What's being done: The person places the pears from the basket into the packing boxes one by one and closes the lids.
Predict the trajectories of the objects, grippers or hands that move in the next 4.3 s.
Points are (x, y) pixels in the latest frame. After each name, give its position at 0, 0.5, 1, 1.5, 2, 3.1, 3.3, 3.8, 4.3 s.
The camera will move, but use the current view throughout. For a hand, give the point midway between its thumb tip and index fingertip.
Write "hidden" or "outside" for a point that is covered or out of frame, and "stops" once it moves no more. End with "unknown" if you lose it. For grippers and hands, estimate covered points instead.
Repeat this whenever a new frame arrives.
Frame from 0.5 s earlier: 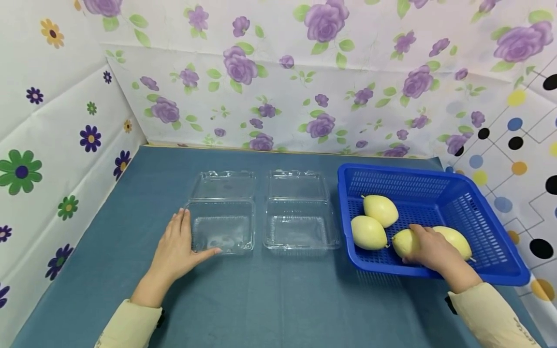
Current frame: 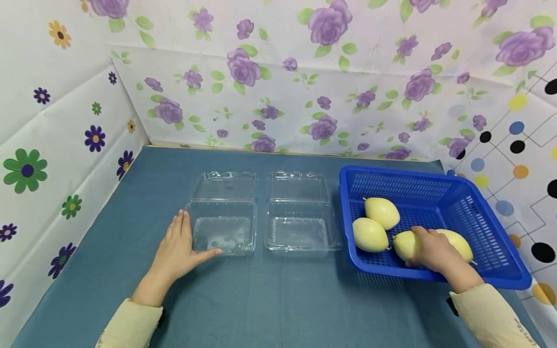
pale yellow pear: (410, 246) (409, 246) (412, 245) (412, 245) (413, 242) (406, 232) (405, 232) (399, 228) (393, 223)
right hand: (403, 243) (402, 244) (403, 244) (404, 245) (405, 241) (395, 231) (394, 231) (390, 226) (384, 220)

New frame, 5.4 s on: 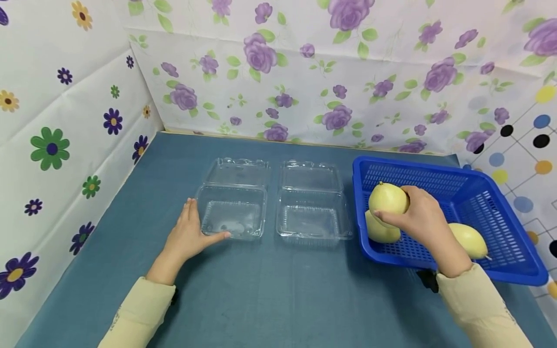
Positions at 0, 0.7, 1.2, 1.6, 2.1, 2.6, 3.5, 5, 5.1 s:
pale yellow pear: (388, 203) (376, 203) (369, 204) (363, 206) (364, 207) (352, 207) (330, 211) (284, 220) (280, 222)
right hand: (381, 201) (369, 202) (362, 204) (358, 206) (358, 207) (346, 205) (325, 210) (278, 219) (275, 220)

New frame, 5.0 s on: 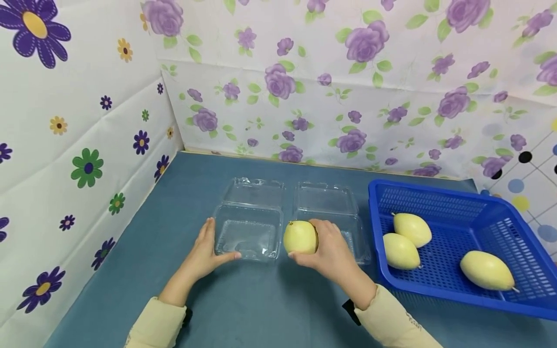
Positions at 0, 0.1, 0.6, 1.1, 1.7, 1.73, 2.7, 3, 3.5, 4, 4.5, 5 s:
pale yellow pear: (300, 239) (297, 241) (280, 241) (274, 239) (268, 238) (268, 238) (261, 233) (260, 233) (257, 233) stops
right hand: (295, 238) (292, 239) (275, 240) (269, 238) (264, 236) (264, 236) (257, 232) (255, 232) (253, 232) stops

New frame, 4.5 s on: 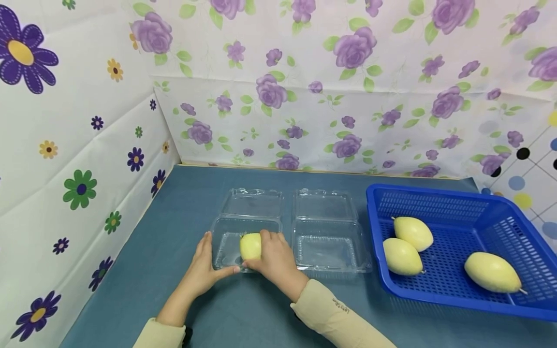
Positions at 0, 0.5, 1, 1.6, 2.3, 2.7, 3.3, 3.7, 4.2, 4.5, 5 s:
right hand: (249, 248) (249, 247) (249, 243) (248, 243) (248, 242) (248, 243) (250, 239) (258, 236) (281, 231) (295, 230) (340, 225)

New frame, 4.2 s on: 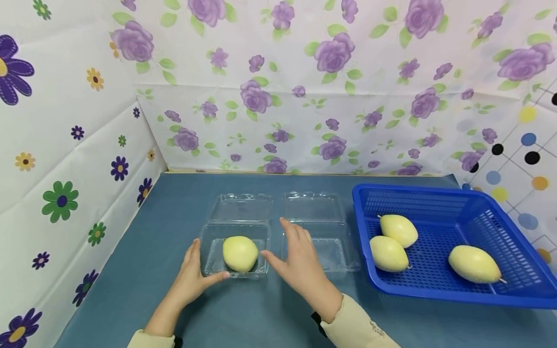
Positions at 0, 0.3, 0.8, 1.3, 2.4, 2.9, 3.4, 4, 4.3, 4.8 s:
right hand: (269, 233) (283, 232) (327, 225) (360, 221) (380, 238) (377, 246) (377, 252) stops

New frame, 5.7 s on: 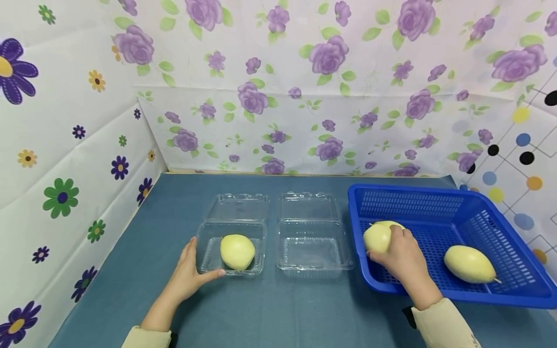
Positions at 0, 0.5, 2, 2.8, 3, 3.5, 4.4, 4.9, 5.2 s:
pale yellow pear: (379, 241) (378, 235) (355, 229) (325, 228) (318, 229) (296, 233) (271, 236) (257, 237) (249, 239)
right hand: (374, 239) (375, 233) (351, 227) (320, 227) (313, 227) (293, 231) (268, 233) (255, 235) (247, 236)

